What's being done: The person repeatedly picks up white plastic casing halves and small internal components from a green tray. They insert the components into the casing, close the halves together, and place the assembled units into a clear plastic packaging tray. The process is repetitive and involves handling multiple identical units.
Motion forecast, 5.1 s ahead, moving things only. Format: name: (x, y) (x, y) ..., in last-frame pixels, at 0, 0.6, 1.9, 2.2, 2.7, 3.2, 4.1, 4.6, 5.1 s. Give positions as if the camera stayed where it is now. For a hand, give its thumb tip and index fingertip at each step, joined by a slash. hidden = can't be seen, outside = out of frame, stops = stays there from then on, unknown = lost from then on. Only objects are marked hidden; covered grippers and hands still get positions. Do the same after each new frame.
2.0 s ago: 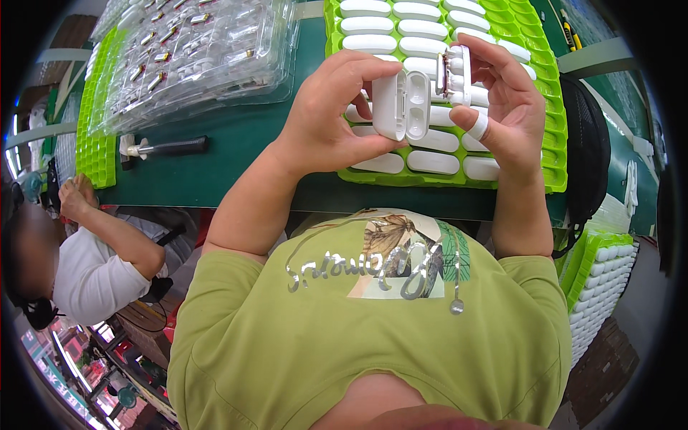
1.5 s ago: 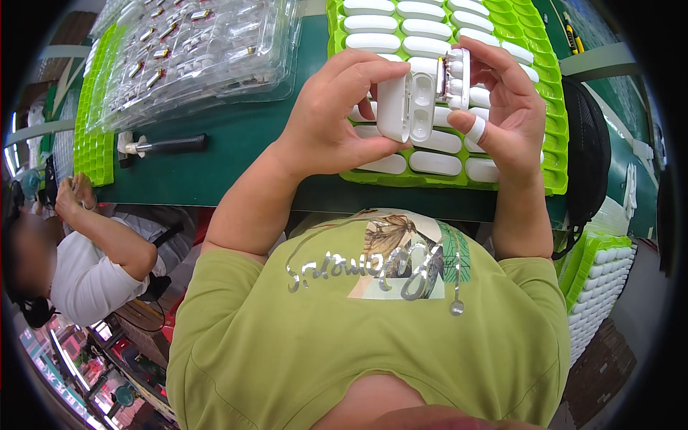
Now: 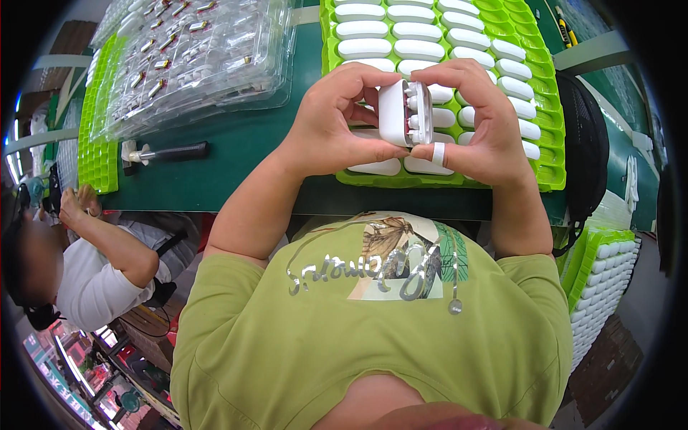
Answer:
right hand: (422, 144)/(421, 81) (418, 143)/(421, 79) (420, 141)/(422, 75) (420, 141)/(423, 74) (421, 140)/(418, 84) (431, 154)/(423, 101) (417, 149)/(413, 89) stops

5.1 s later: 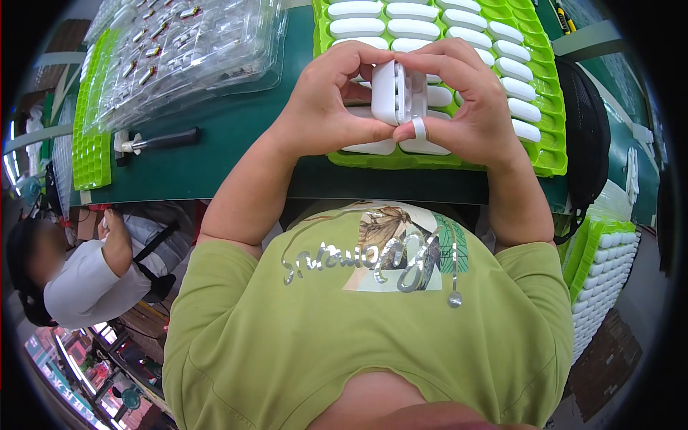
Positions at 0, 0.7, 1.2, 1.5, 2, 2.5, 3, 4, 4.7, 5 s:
white earbud charging case shell: (388, 94) (390, 96) (387, 94) (386, 93) (386, 93) (391, 102) (395, 101) (394, 103) (404, 42) (395, 34)
left hand: (395, 130)/(394, 61) (393, 129)/(394, 62) (390, 129)/(389, 62) (393, 128)/(389, 62) (389, 127)/(390, 58) (393, 135)/(396, 69) (394, 139)/(398, 65) (396, 149)/(393, 62) outside/(371, 22) outside
right hand: (407, 122)/(404, 64) (409, 123)/(404, 63) (409, 125)/(410, 63) (411, 119)/(413, 61) (412, 120)/(414, 56) (415, 131)/(413, 74) (413, 131)/(410, 70) (408, 129)/(400, 68) (418, 41)/(423, 31) outside

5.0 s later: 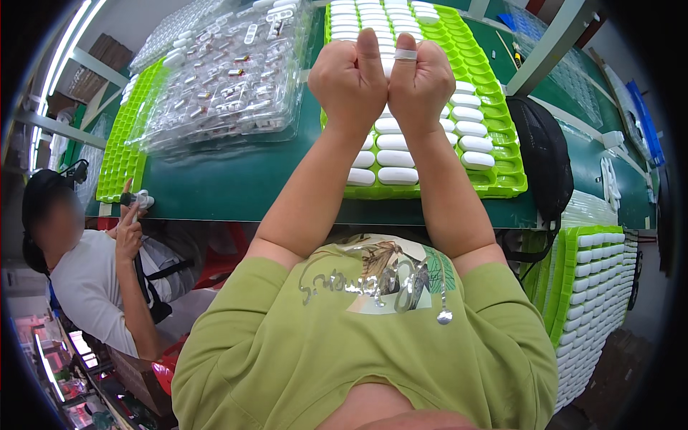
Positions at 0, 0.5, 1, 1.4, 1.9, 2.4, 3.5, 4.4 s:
white earbud charging case shell: (369, 97) (361, 91) (354, 86) (314, 159) (303, 180) (311, 189) (329, 245) (340, 252)
white inner insert with battery: hidden hidden hidden (315, 166) (305, 190) (317, 213) (337, 252) (346, 260)
left hand: (365, 33)/(364, 72) (357, 22)/(364, 49) (350, 80)/(333, 63) (315, 179)/(271, 141) (304, 199)/(256, 173) (303, 202)/(307, 180) (326, 259)/(323, 243) (334, 268)/(329, 249)
right hand: (395, 38)/(406, 69) (386, 31)/(393, 54) (360, 70)/(383, 83) (335, 159)/(331, 141) (322, 167)/(313, 163) (324, 189)/(312, 180) (341, 248)/(329, 240) (357, 258)/(334, 244)

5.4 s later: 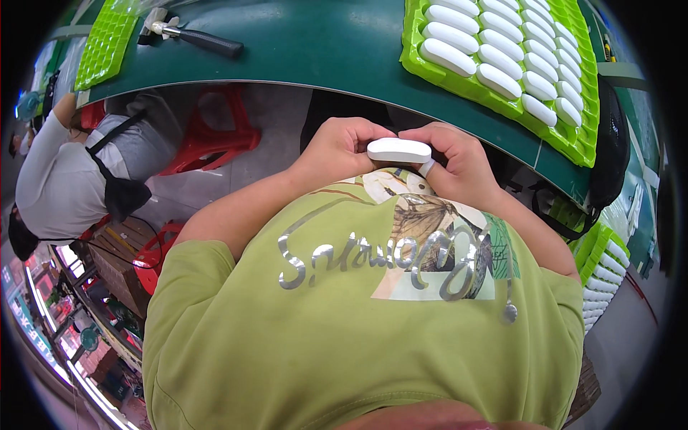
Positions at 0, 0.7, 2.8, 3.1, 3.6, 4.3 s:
white earbud charging case shell: (399, 153) (416, 125) (562, 123) (561, 129) stops
left hand: (385, 161)/(396, 141) (399, 157)/(404, 123) (454, 131)/(454, 118) (449, 124)/(451, 107) (231, 178)/(356, 74) unknown
right hand: (419, 160)/(403, 140) (423, 134)/(410, 126) (534, 137)/(542, 119) (564, 139)/(570, 122) (587, 186)/(607, 157) (583, 92)/(589, 76)

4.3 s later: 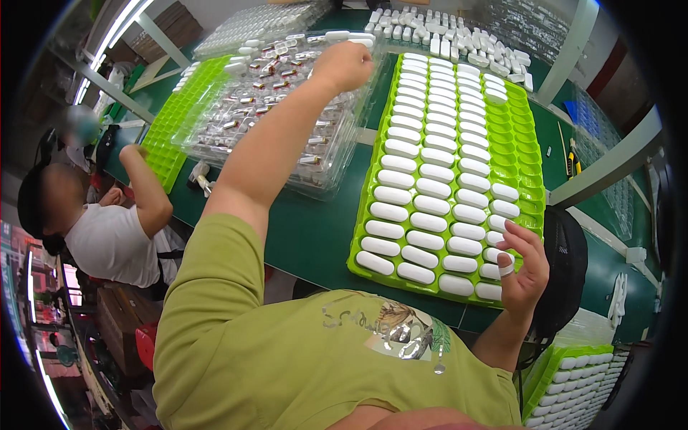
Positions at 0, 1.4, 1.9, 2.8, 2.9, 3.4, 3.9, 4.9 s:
white earbud charging case shell: hidden (425, 171) (404, 164) (394, 156) (397, 161) (401, 178) (404, 193) (418, 200)
white inner insert with battery: hidden hidden hidden (397, 71) (424, 99) (449, 196) (426, 217) (458, 199)
left hand: (370, 69)/(367, 62) (427, 181)/(426, 159) (407, 192)/(390, 139) (394, 180)/(385, 134) (386, 178)/(393, 142) (386, 190)/(396, 169) (388, 208)/(405, 180) (404, 228)/(408, 198)
right hand: (499, 253)/(507, 235) (425, 189)/(430, 171) (427, 111)/(428, 119) (401, 83)/(399, 81) (428, 111)/(423, 108) (453, 206)/(454, 187) (443, 220)/(436, 203) (443, 229)/(465, 174)

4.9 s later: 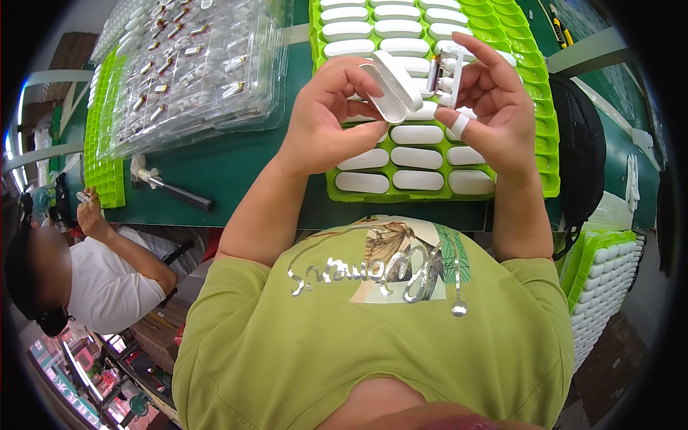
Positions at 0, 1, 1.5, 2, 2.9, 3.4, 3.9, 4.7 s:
white earbud charging case shell: (391, 87) (394, 116) (400, 119) (397, 116) (401, 121) (398, 120) (396, 119) (402, 122)
white inner insert with battery: (446, 74) (414, 113) (420, 120) (417, 119) (422, 125) stops
left hand: (385, 128)/(376, 88) (400, 148)/(398, 79) (406, 159)/(402, 89) (410, 160)/(401, 89) (408, 161)/(404, 88) (402, 159)/(403, 84) (406, 162)/(404, 85) (415, 164)/(407, 94)
right hand: (438, 117)/(446, 40) (420, 146)/(414, 77) (427, 149)/(418, 87) (420, 150)/(418, 85) (430, 160)/(421, 90) (426, 153)/(419, 91) (426, 155)/(421, 88) (431, 158)/(421, 95)

